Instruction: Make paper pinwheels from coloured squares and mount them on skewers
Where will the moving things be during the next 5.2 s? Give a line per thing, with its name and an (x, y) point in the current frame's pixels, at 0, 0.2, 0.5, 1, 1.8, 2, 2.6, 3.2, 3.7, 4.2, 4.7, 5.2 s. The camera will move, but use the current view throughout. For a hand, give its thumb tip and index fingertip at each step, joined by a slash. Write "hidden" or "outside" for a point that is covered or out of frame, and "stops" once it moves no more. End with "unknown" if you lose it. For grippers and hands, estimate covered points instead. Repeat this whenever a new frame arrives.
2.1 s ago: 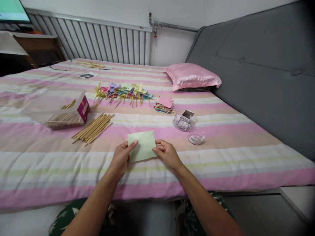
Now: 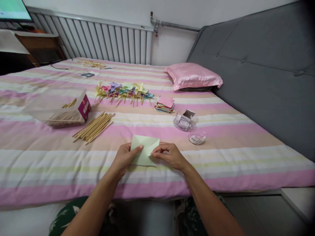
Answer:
light green pinwheel paper: (145, 150) (145, 151) (144, 151) (145, 151) (145, 152) (145, 151) (148, 150) (153, 158) (154, 161) (153, 163) (146, 155) (141, 150)
left hand: (145, 147)/(145, 148) (146, 148)/(146, 150) (146, 147)/(146, 149) (146, 147)/(147, 151) (148, 150)/(147, 151) (147, 149)/(146, 149) (149, 148)/(149, 149) (150, 152)/(151, 154) (150, 158)/(150, 163) (152, 162)/(148, 166) (147, 153)/(146, 153) (140, 148)/(141, 148)
right hand: (153, 154)/(151, 155) (151, 154)/(151, 156) (150, 152)/(151, 155) (150, 152)/(151, 155) (150, 152)/(152, 155) (150, 151)/(155, 146) (152, 150)/(152, 149) (156, 156)/(154, 154) (155, 160)/(154, 160) (154, 162)/(156, 162) (156, 151)/(156, 142) (154, 157)/(149, 155)

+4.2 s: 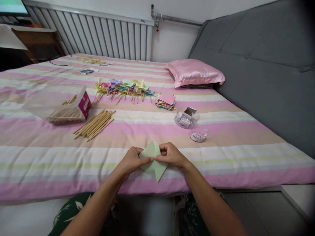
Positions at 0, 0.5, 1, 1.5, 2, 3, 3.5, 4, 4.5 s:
light green pinwheel paper: (154, 160) (147, 152) (142, 147) (144, 150) (145, 149) (148, 150) (148, 150) (148, 151) (147, 148)
left hand: (153, 159)/(149, 163) (148, 150)/(147, 150) (141, 145)/(142, 145) (145, 147)/(145, 147) (148, 149)/(146, 150) (151, 149)/(150, 150) (151, 149)/(150, 151) (152, 150)/(150, 151) (148, 147)/(148, 147)
right hand: (155, 158)/(157, 159) (157, 147)/(157, 139) (156, 154)/(150, 152) (153, 158)/(151, 155) (151, 152)/(151, 154) (150, 149)/(155, 154) (151, 149)/(156, 154) (151, 150)/(156, 154) (153, 148)/(160, 138)

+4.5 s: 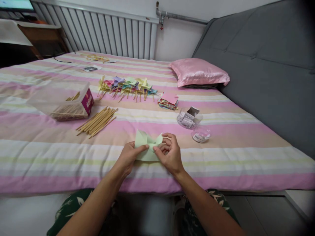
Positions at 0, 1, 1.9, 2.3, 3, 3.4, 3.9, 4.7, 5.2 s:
light green pinwheel paper: (149, 147) (155, 152) (151, 153) (141, 143) (143, 143) (146, 143) (147, 144) stops
left hand: (150, 146)/(150, 145) (154, 149)/(156, 148) (153, 149)/(152, 149) (142, 139)/(140, 138) (144, 140)/(142, 140) (148, 143)/(146, 143) (150, 144)/(148, 145) (151, 145)/(149, 147) (150, 144)/(148, 145)
right hand: (155, 147)/(162, 137) (157, 148)/(157, 148) (154, 150)/(155, 149) (158, 150)/(157, 143) (149, 155)/(146, 151) (151, 149)/(152, 150) (154, 147)/(155, 150) (153, 148)/(154, 150) (153, 148)/(159, 146)

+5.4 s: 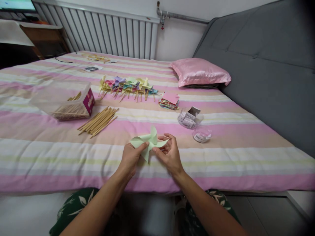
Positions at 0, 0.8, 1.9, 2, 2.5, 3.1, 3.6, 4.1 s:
light green pinwheel paper: (150, 143) (157, 148) (155, 157) (154, 156) (141, 143) (145, 144) (148, 144) (149, 144)
left hand: (150, 142)/(148, 142) (156, 146)/(156, 147) (155, 156)/(152, 159) (154, 154)/(152, 157) (143, 142)/(138, 144) (146, 144)/(140, 149) (150, 145)/(146, 151) (151, 147)/(147, 153)
right hand: (153, 148)/(163, 137) (158, 146)/(159, 147) (154, 156)/(157, 157) (154, 154)/(156, 154) (150, 159)/(145, 152) (148, 154)/(147, 153) (153, 149)/(152, 151) (153, 148)/(153, 151)

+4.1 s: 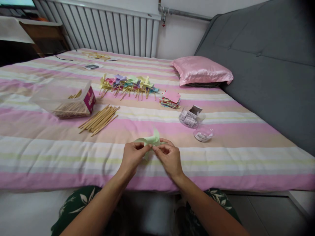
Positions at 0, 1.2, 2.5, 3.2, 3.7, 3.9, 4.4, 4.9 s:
light green pinwheel paper: (150, 142) (143, 137) stops
left hand: (152, 145)/(148, 151) (143, 139)/(141, 143) (143, 140)/(141, 144) stops
right hand: (154, 147)/(154, 149) (196, 136)/(200, 135) (198, 138)/(196, 137) (197, 138)/(198, 135) (196, 138)/(199, 137) (196, 138)/(198, 136) (195, 137)/(197, 137) (195, 135)/(198, 137)

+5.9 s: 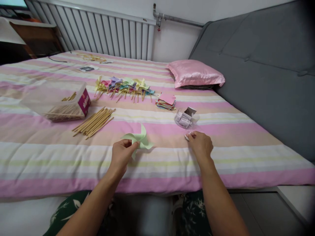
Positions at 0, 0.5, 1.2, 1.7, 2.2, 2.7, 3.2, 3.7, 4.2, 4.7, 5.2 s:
small pin: hidden hidden hidden hidden (185, 138) (163, 140) (162, 140) (163, 141) stops
right hand: (189, 135)/(190, 137) (192, 134)/(191, 136) (192, 135)/(192, 137) (194, 133)/(193, 131) (179, 132)/(176, 130) (169, 145)/(164, 139) (168, 142)/(161, 141) (168, 143)/(163, 142) (170, 144)/(166, 141) (169, 141)/(164, 142) (169, 143)/(165, 143)

